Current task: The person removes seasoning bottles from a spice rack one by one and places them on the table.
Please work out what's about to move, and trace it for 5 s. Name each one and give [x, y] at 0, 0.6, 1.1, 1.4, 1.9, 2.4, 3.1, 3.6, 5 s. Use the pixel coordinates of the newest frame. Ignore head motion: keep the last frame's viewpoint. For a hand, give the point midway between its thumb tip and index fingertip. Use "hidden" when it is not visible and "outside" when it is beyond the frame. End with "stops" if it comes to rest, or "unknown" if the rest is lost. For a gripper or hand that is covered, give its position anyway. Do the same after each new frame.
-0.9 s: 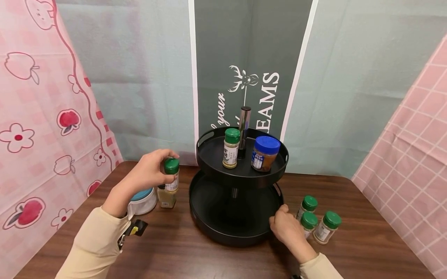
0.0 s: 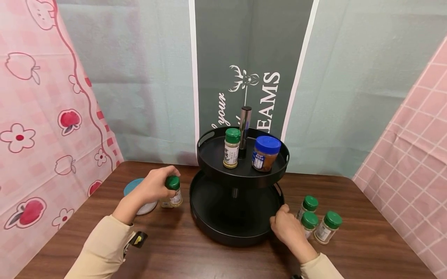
green-capped seasoning bottle: [174, 191] [178, 195] [181, 201] stops
left hand: [180, 187] [185, 189] [189, 195] [189, 196] [188, 197] [189, 195] [192, 186] [193, 175] [211, 146]

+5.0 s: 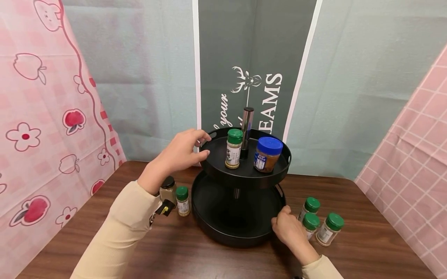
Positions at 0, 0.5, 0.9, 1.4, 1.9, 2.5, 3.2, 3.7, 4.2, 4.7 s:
green-capped seasoning bottle: [233, 149] [233, 149] [233, 149] [234, 150] [234, 150] [234, 150] [234, 145] [232, 143] [219, 142] [211, 140]
left hand: [213, 147] [229, 138] [240, 139] [245, 140] [245, 140] [245, 140] [245, 135] [242, 133] [230, 132] [220, 130]

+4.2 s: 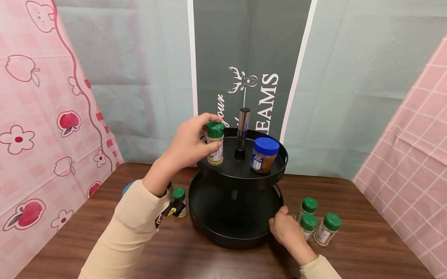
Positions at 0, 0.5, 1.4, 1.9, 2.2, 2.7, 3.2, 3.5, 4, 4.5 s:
green-capped seasoning bottle: [215, 143] [207, 141] [195, 145] [187, 151] [182, 156] [179, 164] [174, 171] [169, 176] [160, 185] [155, 194]
left hand: [225, 133] [215, 131] [203, 134] [194, 141] [189, 147] [184, 158] [179, 165] [174, 170] [164, 178] [159, 187]

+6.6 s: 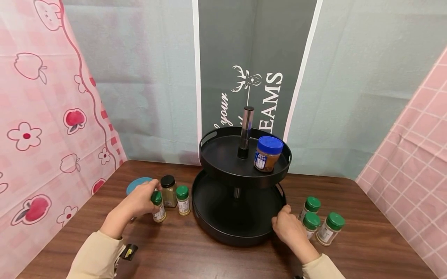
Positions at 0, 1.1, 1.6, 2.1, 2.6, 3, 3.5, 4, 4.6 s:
left hand: [161, 202] [174, 199] [189, 210] [195, 212] [198, 213] [199, 213] stops

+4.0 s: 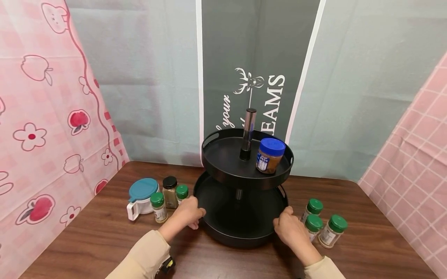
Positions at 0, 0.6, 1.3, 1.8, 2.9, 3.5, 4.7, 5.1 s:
right hand: [291, 219] [289, 220] [284, 210] [290, 200] [300, 156] [284, 151] [268, 148] [269, 146]

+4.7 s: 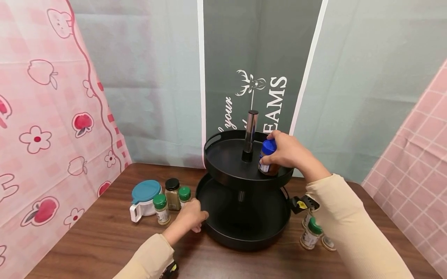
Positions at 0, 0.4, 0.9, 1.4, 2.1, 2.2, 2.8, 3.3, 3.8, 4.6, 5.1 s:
blue-lidded peanut butter jar: [270, 157] [271, 156] [277, 147] [281, 148] [305, 151] [309, 152] [325, 163] [336, 173] [337, 185] [341, 203] [338, 208]
right hand: [270, 150] [271, 148] [275, 139] [279, 139] [304, 142] [309, 143] [325, 154] [332, 167] [338, 181] [345, 199] [342, 204]

